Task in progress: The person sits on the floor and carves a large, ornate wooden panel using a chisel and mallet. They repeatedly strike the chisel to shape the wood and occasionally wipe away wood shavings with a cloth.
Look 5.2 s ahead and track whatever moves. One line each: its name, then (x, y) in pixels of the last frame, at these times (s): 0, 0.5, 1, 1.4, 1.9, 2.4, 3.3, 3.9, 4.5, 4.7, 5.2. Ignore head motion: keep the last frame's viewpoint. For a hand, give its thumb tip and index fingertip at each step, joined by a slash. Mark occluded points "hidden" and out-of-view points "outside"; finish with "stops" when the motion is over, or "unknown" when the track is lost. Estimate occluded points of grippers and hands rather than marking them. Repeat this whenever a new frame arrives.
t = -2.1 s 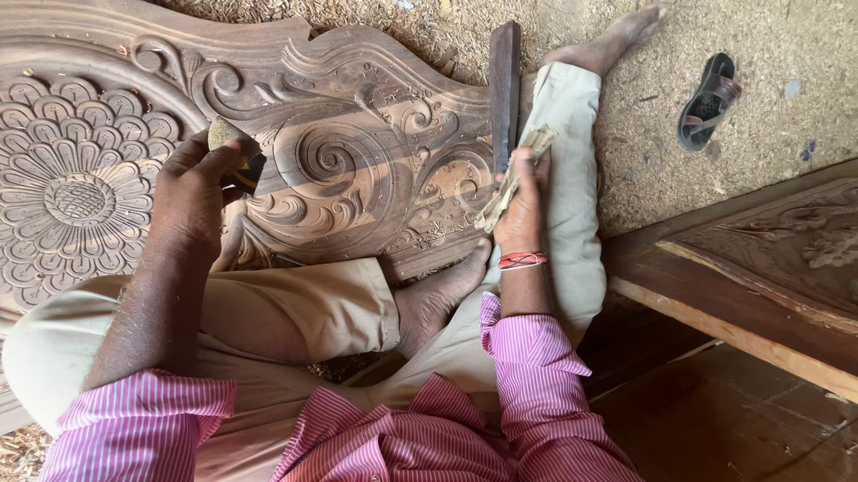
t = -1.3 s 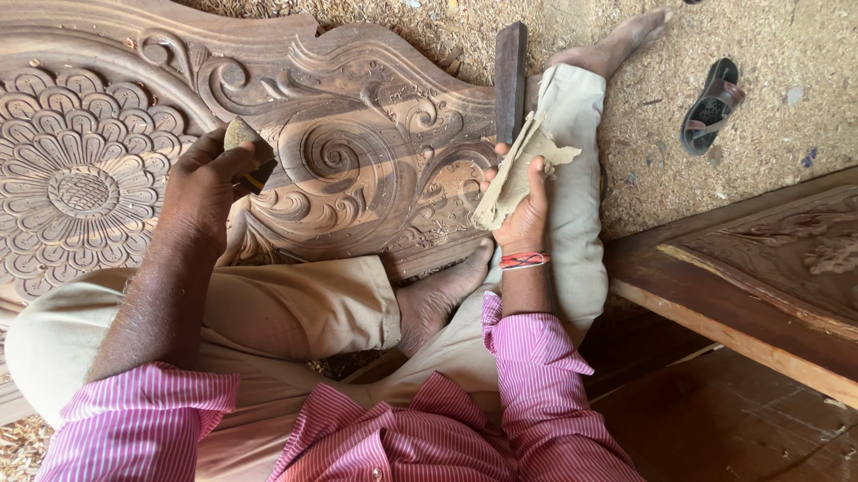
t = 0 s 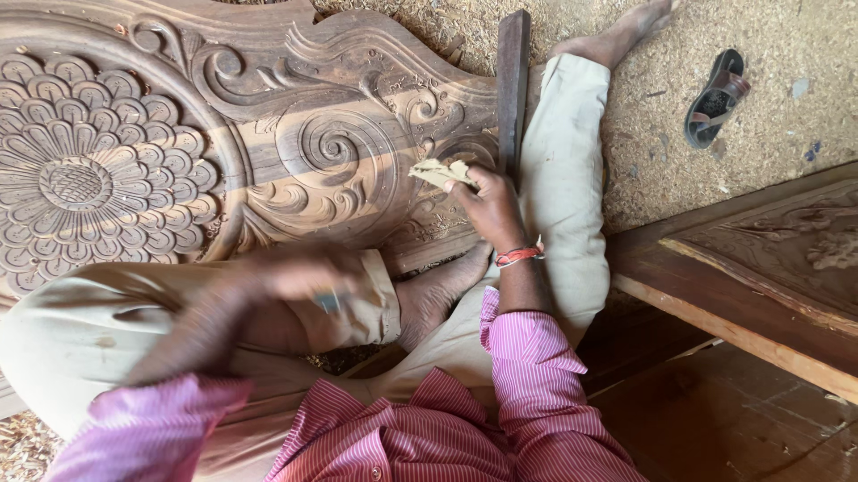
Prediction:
beige cloth rag: (444, 174) (448, 173) (361, 227) (318, 261) (340, 247) (401, 223) (392, 186) (382, 72) (541, 83) (441, 78) (421, 53)
small folded sandpaper pad: (326, 295) hidden hidden hidden hidden hidden (342, 364) (339, 255) (340, 226) (350, 233) (352, 250)
left hand: (361, 290)/(376, 299) (388, 337)/(384, 333) (355, 367)/(340, 369) (355, 362)/(342, 363) (355, 365)/(343, 363) (355, 366)/(344, 364) (369, 342)/(376, 341) (351, 223)/(351, 209) (343, 219)/(330, 186) (351, 216)/(338, 196) (356, 220)/(359, 209)
right hand: (448, 182)/(450, 173) (455, 181)/(459, 174) (380, 233)/(375, 223) (333, 261)/(312, 267) (358, 240)/(362, 242) (432, 218)/(428, 213) (413, 180)/(404, 162) (405, 86)/(390, 76) (458, 77)/(454, 75) (409, 93)/(398, 93) (396, 57)/(388, 53)

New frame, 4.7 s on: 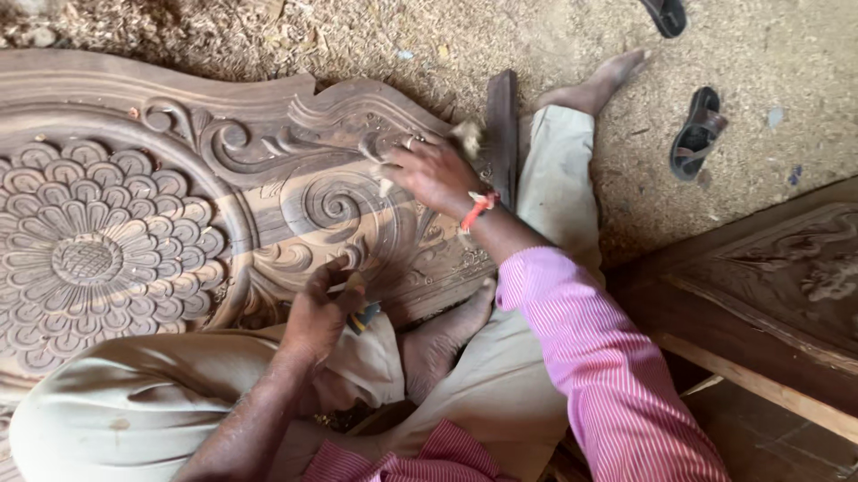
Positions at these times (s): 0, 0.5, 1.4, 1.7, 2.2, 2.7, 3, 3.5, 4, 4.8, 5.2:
beige cloth rag: (436, 147) (414, 125) (491, 223) (422, 174) (467, 219) (507, 212) (476, 178) (545, 195) (490, 203) (481, 207) (481, 207)
small folded sandpaper pad: (359, 301) (363, 318) (357, 282) (353, 283) (326, 263) (330, 261) (332, 268) (336, 270) (335, 269) (388, 179) (348, 177)
left hand: (360, 286)/(346, 265) (365, 290)/(366, 276) (357, 287)/(342, 249) (354, 282)/(345, 257) (325, 266)/(301, 236) (329, 270)/(314, 241) (330, 270)/(315, 244) (330, 269)/(309, 247) (340, 270)/(323, 248) (353, 278)/(346, 259) (321, 272)/(309, 249)
right hand: (407, 163)/(396, 163) (392, 131)/(384, 127) (487, 205)/(480, 205) (435, 167)/(416, 151) (483, 227)/(461, 200) (483, 210)/(480, 209) (451, 195)/(438, 195) (477, 178)/(473, 175) (486, 191)/(490, 169) (414, 201)/(394, 171) (377, 194)/(347, 175)

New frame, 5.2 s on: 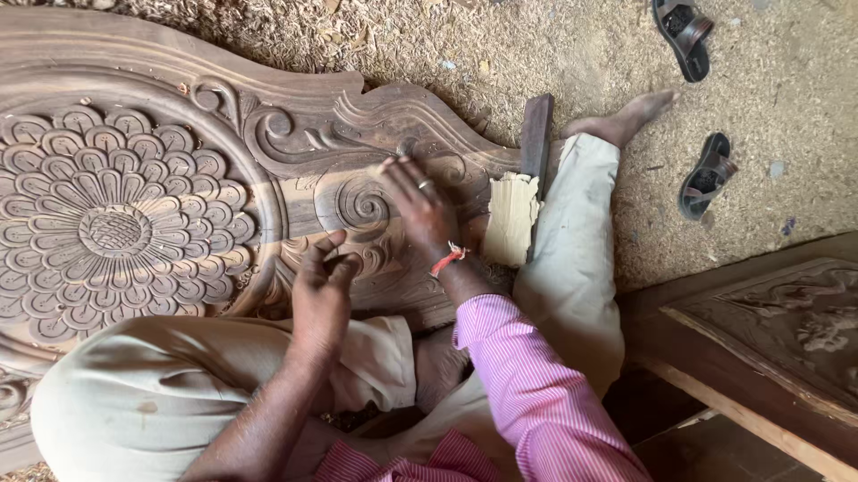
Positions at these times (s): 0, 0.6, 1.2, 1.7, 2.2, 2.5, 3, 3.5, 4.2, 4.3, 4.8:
small folded sandpaper pad: (382, 170) (366, 160) (336, 184) (333, 191) (333, 188) (347, 175) (345, 174) (341, 174) (333, 200) (332, 204) (327, 224)
left hand: (353, 262)/(340, 237) (353, 259)/(342, 235) (355, 259)/(347, 234) (348, 258)/(338, 232) (348, 258)/(339, 237) (348, 258)/(340, 237) (345, 261)/(336, 238) (312, 255)/(297, 227) (303, 249)/(288, 223) stops
right hand: (407, 191)/(382, 168) (390, 183)/(368, 158) (372, 198)/(337, 189) (365, 212)/(332, 198) (373, 210)/(337, 194) (380, 200)/(346, 178) (373, 182)/(335, 173) (382, 179)/(340, 175) (371, 193)/(342, 185) (362, 197)/(331, 193) (346, 239)/(332, 234)

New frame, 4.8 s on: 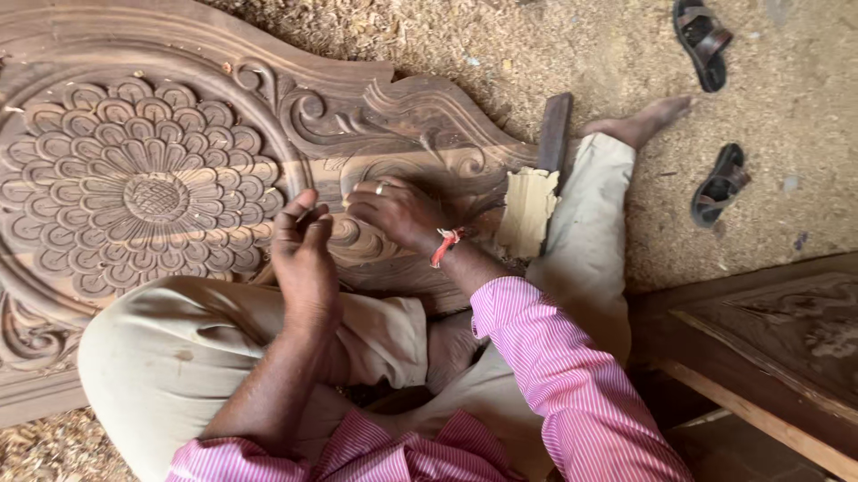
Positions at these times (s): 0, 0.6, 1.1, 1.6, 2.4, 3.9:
small folded sandpaper pad: (349, 202) hidden hidden (427, 219) (448, 199) (437, 189)
left hand: (322, 218)/(311, 194) (316, 217)/(304, 193) (321, 220)/(313, 196) (404, 295)/(390, 246) (376, 303)/(356, 294) (390, 302)/(385, 286)
right hand: (366, 218)/(353, 212) (372, 240)/(363, 236) (401, 240)/(384, 225) (430, 225)/(429, 214) (449, 197)/(452, 189) (444, 212)/(439, 183)

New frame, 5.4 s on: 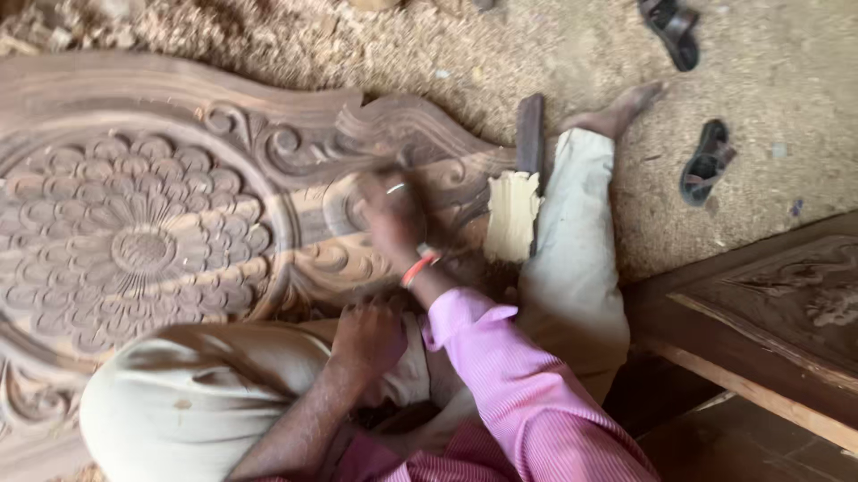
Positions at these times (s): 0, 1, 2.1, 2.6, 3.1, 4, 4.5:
small folded sandpaper pad: hidden (365, 181) (367, 180) (327, 176) (311, 176) (325, 161) (312, 171)
left hand: (396, 329)/(390, 317) (396, 331)/(396, 313) (314, 272)/(298, 223) (229, 216)/(214, 141) (262, 212)/(228, 146) (243, 193)/(210, 120) (259, 216)/(222, 149)
right hand: (359, 208)/(366, 182) (379, 193)/(360, 176) (372, 211)/(367, 181) (336, 183)/(324, 154) (317, 189)/(300, 163) (333, 165)/(303, 152) (324, 171)/(307, 169)

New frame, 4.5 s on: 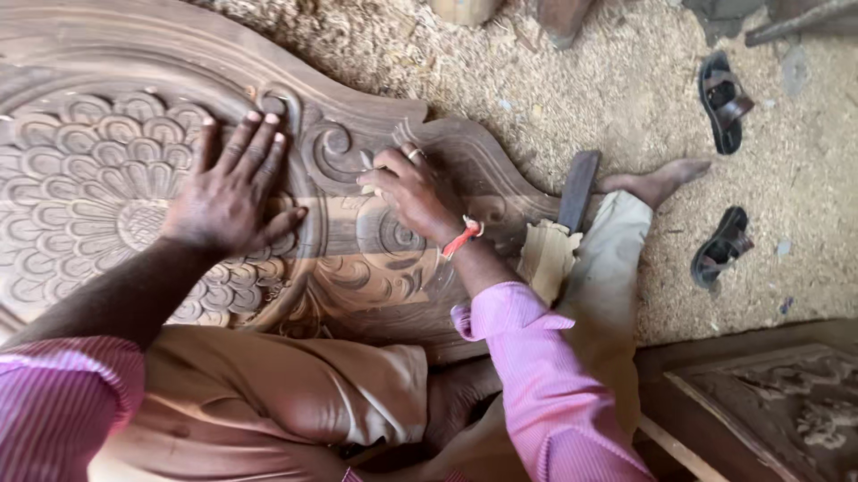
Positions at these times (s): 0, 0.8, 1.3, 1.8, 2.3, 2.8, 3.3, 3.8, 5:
small folded sandpaper pad: (371, 185) (373, 185) (386, 180) (352, 202) (411, 176) (410, 177) (397, 170) (349, 172) (484, 222)
left hand: (300, 217)/(278, 134) (299, 207)/(279, 123) (297, 211)/(276, 130) (300, 217)/(280, 129) (306, 214)/(290, 126) (296, 211)/(281, 127) (299, 210)/(279, 118) (304, 215)/(280, 122) (313, 209)/(297, 121)
right hand: (384, 188)/(367, 181) (379, 198)/(362, 180) (377, 193)/(375, 169) (348, 212)/(345, 194) (391, 185)/(395, 162) (400, 186)/(404, 158) (402, 172)/(391, 166) (362, 171)/(352, 163) (483, 227)/(489, 212)

